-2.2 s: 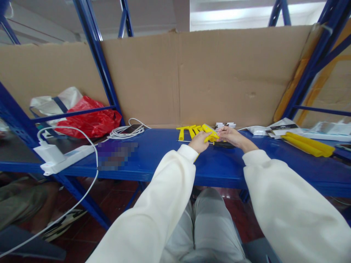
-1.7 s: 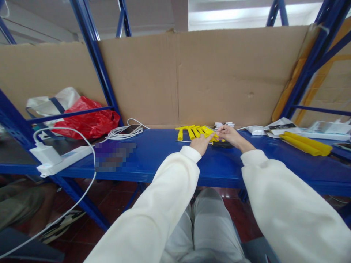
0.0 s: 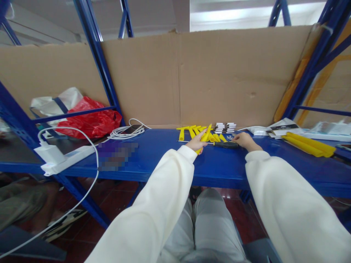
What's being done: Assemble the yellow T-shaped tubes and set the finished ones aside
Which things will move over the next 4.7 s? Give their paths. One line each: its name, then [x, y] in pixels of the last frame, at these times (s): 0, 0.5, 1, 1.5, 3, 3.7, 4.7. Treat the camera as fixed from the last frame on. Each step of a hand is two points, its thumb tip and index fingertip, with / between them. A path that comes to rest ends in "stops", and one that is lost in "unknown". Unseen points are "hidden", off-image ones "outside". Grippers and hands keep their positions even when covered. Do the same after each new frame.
yellow T-shaped tube: [205, 137] [206, 139] [207, 140] [207, 140] [199, 137] [198, 139] [197, 139]
black and yellow screwdriver: [220, 144] [220, 144] [220, 144] [220, 144] [220, 144] [234, 126] [255, 125]
small silver screw: hidden [232, 133] [215, 130] [214, 131] hidden hidden hidden
left hand: [207, 144]/[205, 129] [209, 145]/[206, 130] [211, 147]/[209, 131] [211, 147]/[208, 131] [207, 138]/[198, 124] [206, 138]/[197, 126] [203, 141]/[195, 128]
right hand: [232, 141]/[232, 143] [230, 134]/[230, 136] [212, 129]/[216, 132] [211, 131]/[215, 133] [223, 148]/[227, 141] [238, 114]/[242, 122] [273, 119]/[273, 121]

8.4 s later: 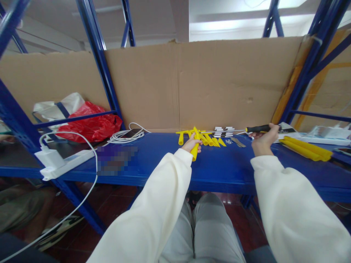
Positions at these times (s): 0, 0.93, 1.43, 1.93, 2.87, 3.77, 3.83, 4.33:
black and yellow screwdriver: [251, 129] [252, 129] [249, 127] [246, 126] [241, 126] stops
left hand: [205, 141]/[197, 131] [205, 143]/[195, 131] [203, 144]/[195, 132] [202, 143]/[193, 130] [199, 140]/[190, 129] stops

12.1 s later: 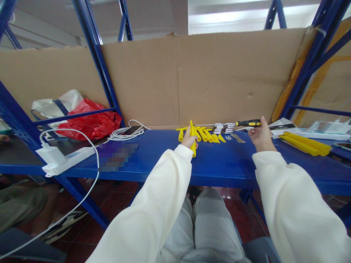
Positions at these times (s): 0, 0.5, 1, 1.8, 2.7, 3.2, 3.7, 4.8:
black and yellow screwdriver: [241, 123] [244, 124] [238, 129] hidden [221, 144] stops
left hand: [199, 137]/[188, 125] [199, 138]/[190, 125] [197, 137]/[188, 125] [198, 140]/[192, 130] [201, 138]/[198, 134] [200, 140]/[197, 133] unknown
right hand: [260, 115]/[261, 124] [263, 120]/[262, 123] [255, 121]/[259, 123] unknown

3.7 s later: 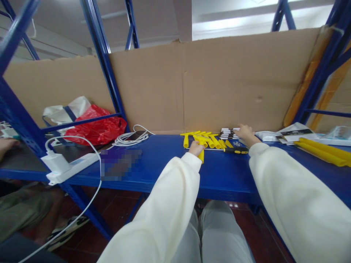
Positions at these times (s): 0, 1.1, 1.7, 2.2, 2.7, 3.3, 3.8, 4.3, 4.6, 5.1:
yellow T-shaped tube: hidden [202, 147] [202, 147] [202, 146] [201, 146] [201, 146] [198, 143] [193, 142] [190, 138] [182, 139]
black and white packaging card: hidden hidden hidden hidden [232, 132] [231, 134] [228, 129] [217, 129] [216, 129] [216, 133]

